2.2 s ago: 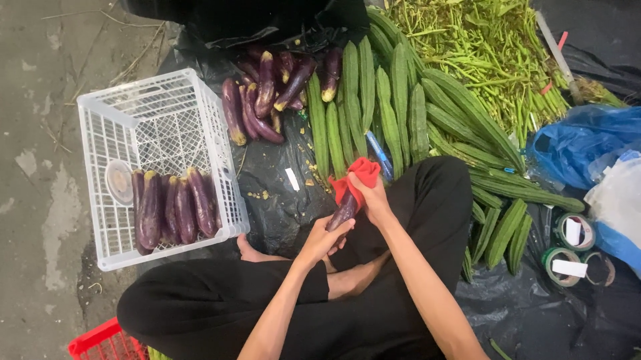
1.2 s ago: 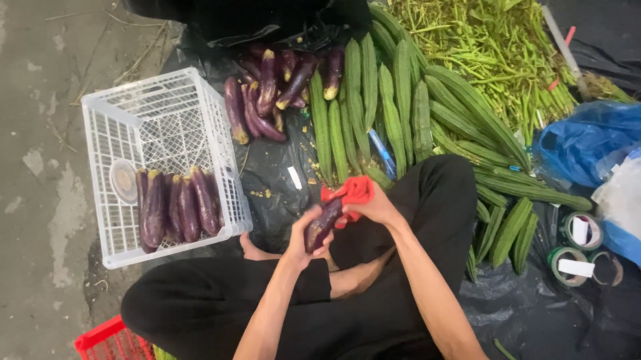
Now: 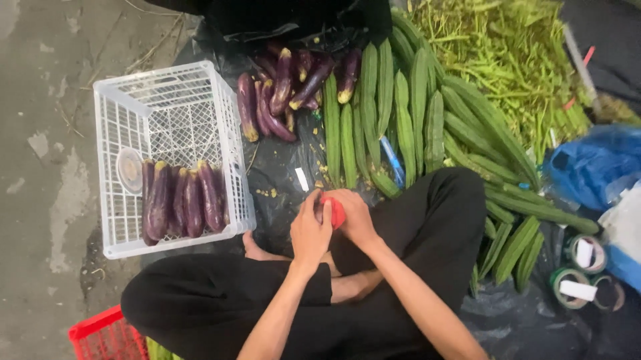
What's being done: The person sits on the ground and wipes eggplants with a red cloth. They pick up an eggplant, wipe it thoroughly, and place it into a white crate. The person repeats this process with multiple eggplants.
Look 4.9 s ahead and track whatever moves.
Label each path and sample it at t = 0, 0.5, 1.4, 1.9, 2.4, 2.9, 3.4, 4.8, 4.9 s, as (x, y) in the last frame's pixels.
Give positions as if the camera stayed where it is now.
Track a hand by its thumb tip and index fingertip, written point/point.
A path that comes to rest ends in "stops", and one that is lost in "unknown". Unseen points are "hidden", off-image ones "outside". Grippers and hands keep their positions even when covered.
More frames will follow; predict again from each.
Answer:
purple eggplant: (320, 211) hidden hidden hidden (318, 211) (313, 210) (307, 209) (319, 216) (321, 215)
red cloth: (335, 211) (329, 208) (321, 206) (328, 206) (331, 193) (324, 203) (318, 200) (326, 209) (331, 208)
left hand: (328, 203)/(319, 192) (309, 208)/(297, 183) (290, 206)/(302, 190) (292, 202)/(304, 184) (279, 204)/(298, 181) (279, 207)/(294, 180) (274, 195)/(289, 180) (309, 205)/(316, 199) (309, 206)/(314, 199)
right hand: (325, 213)/(322, 198) (310, 262)/(311, 207) (313, 209)/(311, 208) (319, 198)/(316, 208) (323, 180)/(325, 185) (307, 204)/(304, 201) (314, 182)/(311, 183) (327, 191)/(317, 191) (333, 192)/(325, 190)

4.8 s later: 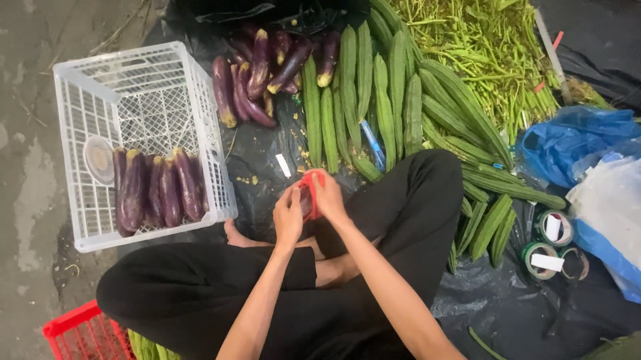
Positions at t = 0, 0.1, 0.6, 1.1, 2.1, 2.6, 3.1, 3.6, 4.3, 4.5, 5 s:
red cloth: (312, 192) (317, 191) (306, 191) (309, 198) (319, 192) (304, 185) (312, 184) (315, 177) (316, 176) (314, 183) (315, 192)
left hand: (295, 188)/(302, 182) (295, 189)/(301, 182) (288, 186)/(292, 183) (296, 193)/(299, 180) (302, 186)/(312, 181) (286, 188)/(297, 198) (296, 190)/(300, 181) (297, 190)/(301, 182) (291, 190)/(301, 183) (294, 191)/(301, 182) (284, 189)/(297, 179)
right hand: (313, 174)/(303, 174) (319, 174)/(311, 173) (303, 181)/(291, 175) (306, 183)/(296, 176) (319, 172)/(313, 175) (298, 185)/(293, 182) (320, 181)/(304, 179) (318, 170)/(309, 168) (317, 167)/(309, 166) (323, 176)/(311, 175) (315, 184)/(305, 173)

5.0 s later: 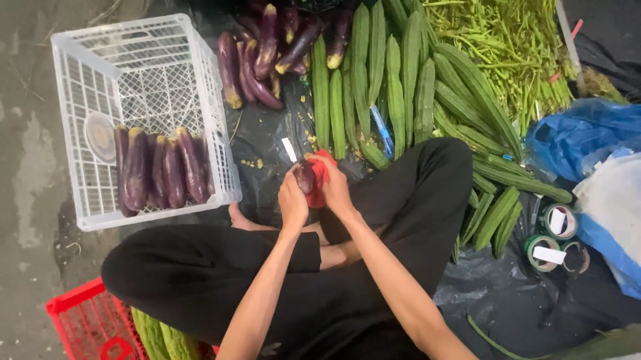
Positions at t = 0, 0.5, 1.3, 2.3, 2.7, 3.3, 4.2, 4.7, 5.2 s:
purple eggplant: (306, 177) (307, 176) (318, 172) (322, 189) (326, 192) (319, 174) (318, 179) (307, 168) (304, 170)
red cloth: (319, 177) (320, 171) (347, 164) (335, 177) (346, 172) (368, 153) (328, 176) (339, 180) (338, 173)
left hand: (288, 174)/(300, 163) (290, 174)/(302, 164) (310, 161)/(320, 165) (314, 168)/(330, 182) (317, 164)/(336, 194) (303, 160)/(328, 168) (308, 168)/(314, 180) (304, 163)/(297, 178) (300, 163)/(298, 174)
right hand: (319, 169)/(309, 158) (316, 164)/(310, 156) (383, 151)/(362, 143) (317, 172)/(328, 158) (341, 153)/(343, 158) (394, 129)/(387, 131) (316, 198)/(320, 174) (318, 187)/(338, 176) (316, 187)/(331, 164)

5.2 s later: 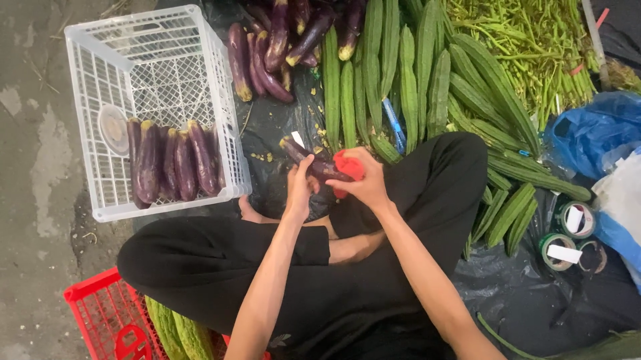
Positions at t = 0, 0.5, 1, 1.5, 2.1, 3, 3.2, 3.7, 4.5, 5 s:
purple eggplant: (314, 165) (313, 169) (310, 169) (314, 172) (315, 173) (329, 171) (321, 168) (319, 170) (351, 198) (321, 177)
red cloth: (348, 169) (347, 175) (350, 168) (349, 173) (349, 171) (346, 169) (352, 162) (349, 173) (349, 162) (346, 155)
left hand: (310, 157)/(307, 168) (312, 158)/(320, 168) (309, 166)/(314, 160) (312, 184)/(318, 164) (315, 186)/(317, 168) (330, 186)/(335, 169) (331, 180)/(331, 161) (329, 173)/(330, 159) (346, 220)/(357, 201) (338, 170)/(332, 162)
right hand: (325, 183)/(341, 159) (326, 190)/(339, 168) (329, 196)/(339, 168) (337, 189)/(346, 152) (336, 189)/(345, 150) (331, 190)/(337, 154) (336, 180)/(348, 147) (369, 140)/(343, 132) (369, 130)/(337, 151) (343, 158)/(342, 141)

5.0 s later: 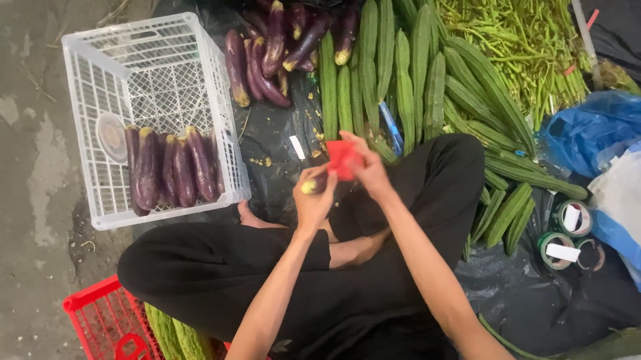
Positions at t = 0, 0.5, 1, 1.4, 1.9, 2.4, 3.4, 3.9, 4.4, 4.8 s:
purple eggplant: (319, 181) (329, 179) (340, 182) (351, 186) (352, 185) (354, 184) (349, 186) (353, 195) (302, 166) (280, 142)
red cloth: (344, 159) (351, 163) (358, 160) (353, 161) (362, 162) (367, 164) (366, 162) (371, 165) (342, 169) (324, 177)
left hand: (336, 174)/(330, 166) (349, 185)/(329, 151) (349, 185)/(344, 151) (373, 209)/(358, 160) (347, 193)/(358, 164) (368, 202)/(346, 157) (362, 192)/(344, 156) (378, 203)/(354, 161) (305, 166)/(294, 156) (297, 144)/(269, 123)
right hand: (341, 162)/(340, 145) (335, 168)/(343, 143) (365, 154)/(356, 133) (357, 177)/(363, 124) (350, 160)/(358, 153) (359, 154)/(364, 146) (351, 155)/(358, 145) (369, 140)/(364, 155) (328, 156)/(335, 158) (314, 172)/(323, 168)

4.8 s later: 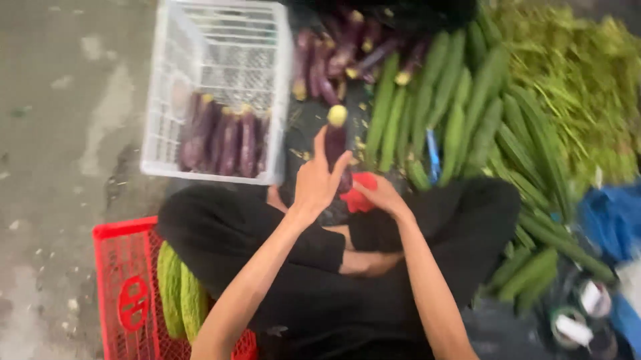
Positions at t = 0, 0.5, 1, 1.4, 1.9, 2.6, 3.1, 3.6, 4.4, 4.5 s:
purple eggplant: (337, 148) (248, 133) (265, 136) (267, 141) stops
red cloth: (361, 192) (352, 197) (355, 204) (362, 203) (362, 203) (362, 203) (362, 203) (354, 203) (389, 164) (389, 165)
dark purple eggplant: (375, 58) (375, 58) (375, 58) (375, 58) (375, 58) (387, 118) (347, 154) (348, 158) (364, 171) (367, 175)
left hand: (348, 154)/(326, 129) (272, 144)/(254, 123) (277, 138)/(264, 117) (338, 161)/(344, 153) (340, 170)/(343, 162) (359, 168)/(352, 155) (361, 163)/(342, 153) (362, 166)/(345, 155) (379, 184)/(361, 166) (382, 187)/(363, 169)
right hand: (348, 185)/(355, 184) (348, 191)/(355, 186) (347, 203)/(363, 209) (375, 156)/(376, 152) (385, 79)/(375, 90) (378, 130)/(384, 134) (348, 195)/(355, 179) (347, 198)/(359, 189) (410, 155)/(425, 139) (407, 155)/(416, 139)

